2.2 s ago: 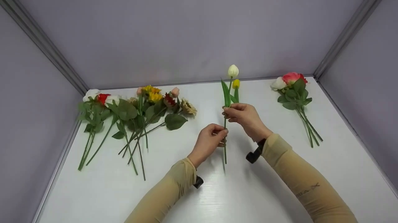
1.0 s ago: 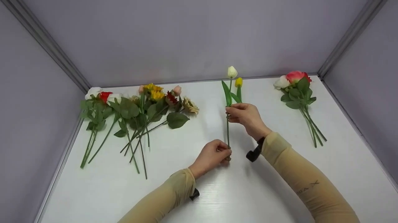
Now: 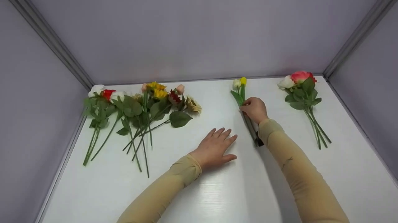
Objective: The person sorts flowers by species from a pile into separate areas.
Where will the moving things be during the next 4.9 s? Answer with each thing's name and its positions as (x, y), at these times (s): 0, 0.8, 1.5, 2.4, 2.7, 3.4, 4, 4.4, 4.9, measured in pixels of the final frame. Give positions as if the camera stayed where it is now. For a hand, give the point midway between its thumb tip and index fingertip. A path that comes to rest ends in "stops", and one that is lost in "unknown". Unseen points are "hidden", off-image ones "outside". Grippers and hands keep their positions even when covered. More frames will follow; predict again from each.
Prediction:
white rose: (95, 120) (95, 120) (95, 120) (97, 117) (99, 107) (214, 108) (237, 113) (234, 114) (231, 114)
left hand: (236, 145) (204, 127) (100, 129) (95, 136) (106, 124) (208, 131) (231, 149) stops
right hand: (242, 106) (234, 99) (177, 141) (169, 155) (177, 145) (216, 103) (235, 106) (236, 107) (231, 121)

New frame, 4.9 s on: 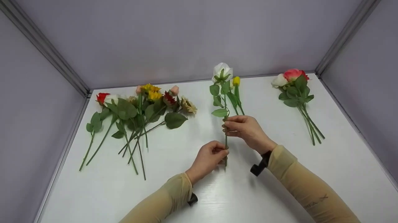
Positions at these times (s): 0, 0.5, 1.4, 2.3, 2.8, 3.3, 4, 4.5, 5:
white rose: (225, 114) (259, 103) (286, 109) (283, 109) stops
white rose: (123, 126) (123, 126) (123, 126) (123, 126) (123, 126) (123, 126) (123, 128) (117, 128) (113, 122)
left hand: (229, 149) (247, 158) (267, 168) (254, 158) (188, 124) (121, 131) (129, 142) (125, 139) (120, 131)
right hand: (225, 121) (259, 109) (293, 117) (284, 111) (236, 110) (181, 144) (148, 165) (158, 159) (170, 148)

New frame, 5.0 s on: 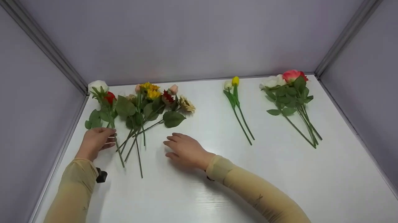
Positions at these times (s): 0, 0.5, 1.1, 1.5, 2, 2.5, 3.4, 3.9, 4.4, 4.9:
white rose: (111, 120) (147, 111) (212, 116) (220, 116) (220, 116) (216, 114) (288, 102) (296, 109) (293, 111) (291, 111)
left hand: (118, 129) (152, 120) (213, 128) (220, 144) (220, 157) (220, 153) (261, 159) (272, 163) (270, 165) (269, 166)
right hand: (167, 147) (189, 125) (212, 107) (218, 105) (220, 106) (217, 117) (288, 105) (299, 112) (297, 118) (302, 117)

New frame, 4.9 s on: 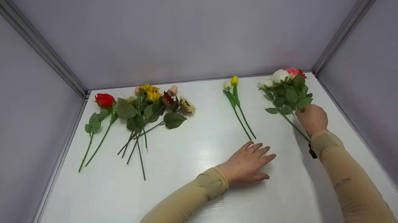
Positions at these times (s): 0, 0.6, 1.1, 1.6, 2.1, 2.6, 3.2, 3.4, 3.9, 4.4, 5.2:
red rose: (93, 128) (93, 128) (93, 128) (93, 128) (93, 128) (91, 130) (89, 132) (85, 125) (118, 99) (202, 104) (223, 111)
left hand: (271, 164) (249, 148) (173, 126) (94, 137) (88, 153) (86, 153) (86, 154) (86, 146) (125, 118) (202, 126) (221, 146)
right hand: (302, 115) (282, 101) (228, 120) (178, 150) (162, 159) (167, 158) unknown

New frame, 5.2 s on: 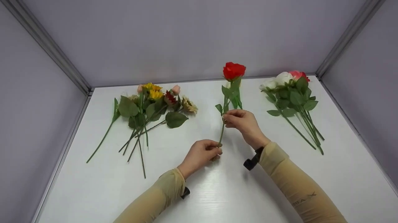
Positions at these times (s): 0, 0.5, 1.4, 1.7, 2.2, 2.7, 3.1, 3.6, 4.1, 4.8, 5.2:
red rose: (225, 111) (223, 113) (244, 105) (289, 91) (304, 107) stops
left hand: (222, 147) (224, 148) (243, 155) (258, 166) (266, 174) (265, 175) (262, 172) (241, 151) (182, 128) (107, 134) (99, 143)
right hand: (224, 115) (223, 118) (246, 109) (287, 98) (307, 111) (306, 121) (307, 113) (293, 108) (235, 122) (171, 154) (162, 158)

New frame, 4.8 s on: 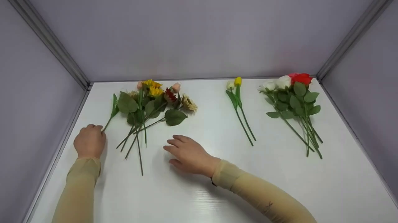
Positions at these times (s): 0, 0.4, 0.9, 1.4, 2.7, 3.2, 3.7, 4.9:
blue and white tulip: (112, 116) (111, 116) (100, 117) (94, 100) (232, 108) (231, 108) (249, 103) (242, 107)
left hand: (105, 130) (97, 139) (89, 141) (95, 124) (227, 145) (228, 147) (234, 154) (230, 151)
right hand: (169, 152) (161, 156) (168, 153) (185, 141) (229, 113) (229, 115) (249, 109) (245, 108)

